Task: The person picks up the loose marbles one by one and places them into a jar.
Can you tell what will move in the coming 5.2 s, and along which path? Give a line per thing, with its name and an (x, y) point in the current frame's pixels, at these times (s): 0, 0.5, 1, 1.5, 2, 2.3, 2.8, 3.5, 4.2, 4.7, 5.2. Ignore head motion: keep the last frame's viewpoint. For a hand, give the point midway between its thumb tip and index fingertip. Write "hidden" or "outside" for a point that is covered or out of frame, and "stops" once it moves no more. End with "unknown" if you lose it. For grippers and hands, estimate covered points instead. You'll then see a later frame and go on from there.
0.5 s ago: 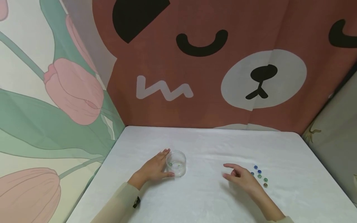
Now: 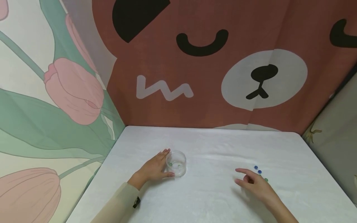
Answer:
dark blue glass marble: (258, 191) (258, 191) (258, 191) (258, 191) (258, 193) (258, 193) (255, 193) (241, 185) (225, 178) (213, 173) (203, 167)
right hand: (238, 175) (253, 182) (259, 191) (258, 194) (258, 194) (257, 194) (255, 194) (241, 186) (225, 179) (213, 175) (203, 169)

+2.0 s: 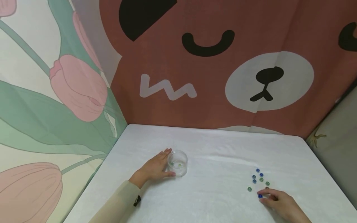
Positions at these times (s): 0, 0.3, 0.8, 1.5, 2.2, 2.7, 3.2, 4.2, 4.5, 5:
dark blue glass marble: (260, 196) (260, 196) (257, 196) (243, 188) (227, 180) (214, 174) (205, 168) (187, 161) (185, 159) (183, 157)
right hand: (259, 197) (259, 197) (256, 197) (243, 189) (227, 181) (215, 176) (205, 170) (188, 162) (186, 160) (183, 158)

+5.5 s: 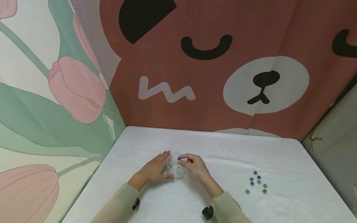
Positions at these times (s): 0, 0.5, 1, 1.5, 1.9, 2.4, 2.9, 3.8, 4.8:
dark blue glass marble: (179, 159) (179, 160) (180, 160) (181, 177) stops
right hand: (179, 160) (180, 161) (180, 161) (180, 159) (180, 159) (186, 158) (196, 157) (213, 161) (231, 168)

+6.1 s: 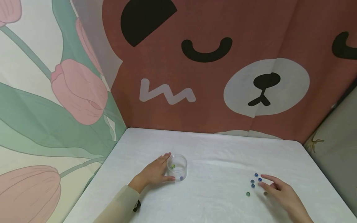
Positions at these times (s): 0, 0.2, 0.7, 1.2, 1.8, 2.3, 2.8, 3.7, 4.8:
green glass marble: (266, 188) (266, 188) (266, 188) (266, 188) (266, 188) (266, 188) (266, 189) (266, 187) (256, 178)
right hand: (263, 179) (269, 182) (273, 185) (272, 187) (268, 188) (267, 190) (267, 191) (267, 188) (257, 179)

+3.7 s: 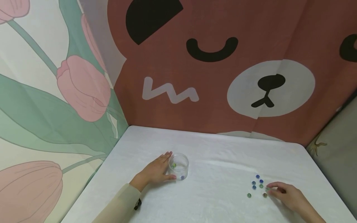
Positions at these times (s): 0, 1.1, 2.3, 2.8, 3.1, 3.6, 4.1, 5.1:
green glass marble: (268, 189) (258, 180) (239, 173) (228, 170) (223, 167) (216, 166) (205, 164) (191, 160)
right hand: (268, 189) (259, 180) (240, 174) (230, 172) (225, 170) (217, 167) (206, 166) (192, 161)

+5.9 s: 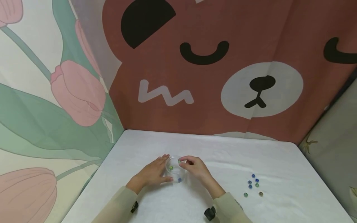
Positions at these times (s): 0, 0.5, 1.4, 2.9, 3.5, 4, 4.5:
right hand: (180, 162) (179, 164) (179, 163) (190, 163) (203, 165) (218, 168) (234, 172)

